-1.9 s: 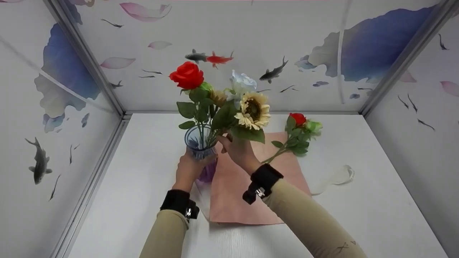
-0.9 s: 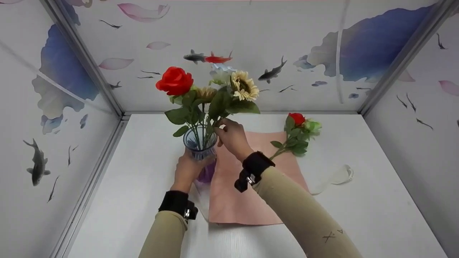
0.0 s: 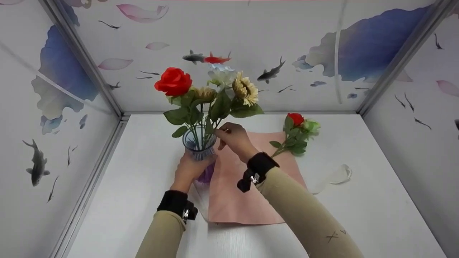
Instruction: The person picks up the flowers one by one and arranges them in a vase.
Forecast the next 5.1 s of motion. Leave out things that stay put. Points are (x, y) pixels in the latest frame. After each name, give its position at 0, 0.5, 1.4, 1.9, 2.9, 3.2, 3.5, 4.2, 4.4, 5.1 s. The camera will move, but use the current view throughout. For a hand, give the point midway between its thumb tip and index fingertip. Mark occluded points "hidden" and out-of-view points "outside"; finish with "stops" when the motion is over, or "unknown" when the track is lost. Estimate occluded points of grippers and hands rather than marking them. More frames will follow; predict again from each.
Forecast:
pale yellow sunflower: (232, 101) (236, 107) (227, 113) stops
right hand: (219, 134) (221, 137) (276, 152) (287, 155) (290, 157) (289, 159) (287, 162) stops

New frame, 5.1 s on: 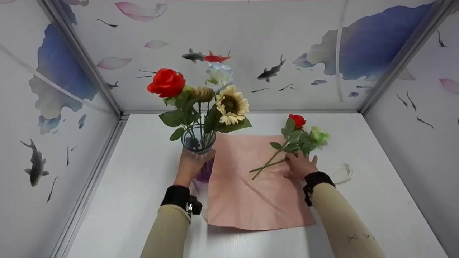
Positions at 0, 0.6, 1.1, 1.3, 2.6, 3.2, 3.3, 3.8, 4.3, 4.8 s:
light green rose: (304, 148) (310, 153) (318, 159) (320, 159) (331, 165) (336, 158) (335, 156) (335, 139) (336, 121) (339, 121)
right hand: (287, 166) (289, 169) (294, 170) (300, 165) (316, 168) (326, 160) (326, 159) (327, 142) (328, 126) (317, 118)

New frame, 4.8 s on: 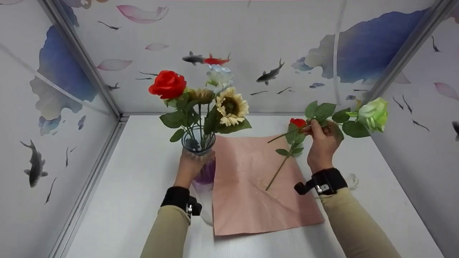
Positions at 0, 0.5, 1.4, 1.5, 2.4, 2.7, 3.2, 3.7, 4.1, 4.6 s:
light green rose: (337, 123) (327, 113) (318, 116) (316, 116) (288, 124) (281, 125) (275, 125) (260, 123) (249, 125) (240, 124)
right hand: (315, 120) (304, 115) (290, 118) (289, 119) (263, 127) (257, 130) (251, 126) (238, 127) (231, 125) (223, 129)

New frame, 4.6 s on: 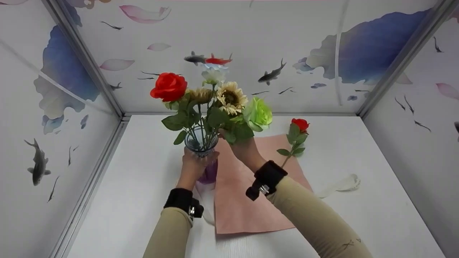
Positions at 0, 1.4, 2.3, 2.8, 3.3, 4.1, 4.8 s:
light green rose: (242, 123) (236, 124) (235, 109) stops
right hand: (224, 129) (220, 125) (221, 136) (229, 147) (257, 153) (291, 154) (293, 155)

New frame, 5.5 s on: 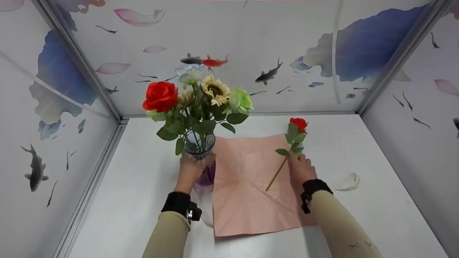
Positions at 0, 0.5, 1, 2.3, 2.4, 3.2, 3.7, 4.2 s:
red rose: (290, 148) (290, 148) (291, 149) (306, 160) (308, 162) (312, 164) (302, 155) (299, 155)
right hand: (295, 159) (294, 162) (293, 163) (294, 170) (294, 170) (293, 166) (295, 159) (298, 157)

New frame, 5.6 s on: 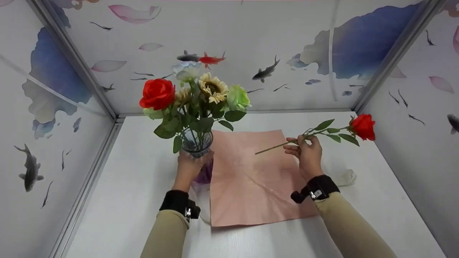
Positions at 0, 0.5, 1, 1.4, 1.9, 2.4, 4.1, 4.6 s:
red rose: (323, 132) (331, 120) (328, 110) (319, 107) (304, 105) (288, 108) (244, 128) (242, 130)
right hand: (303, 137) (304, 125) (300, 116) (289, 115) (274, 115) (257, 118) (218, 140) (224, 137)

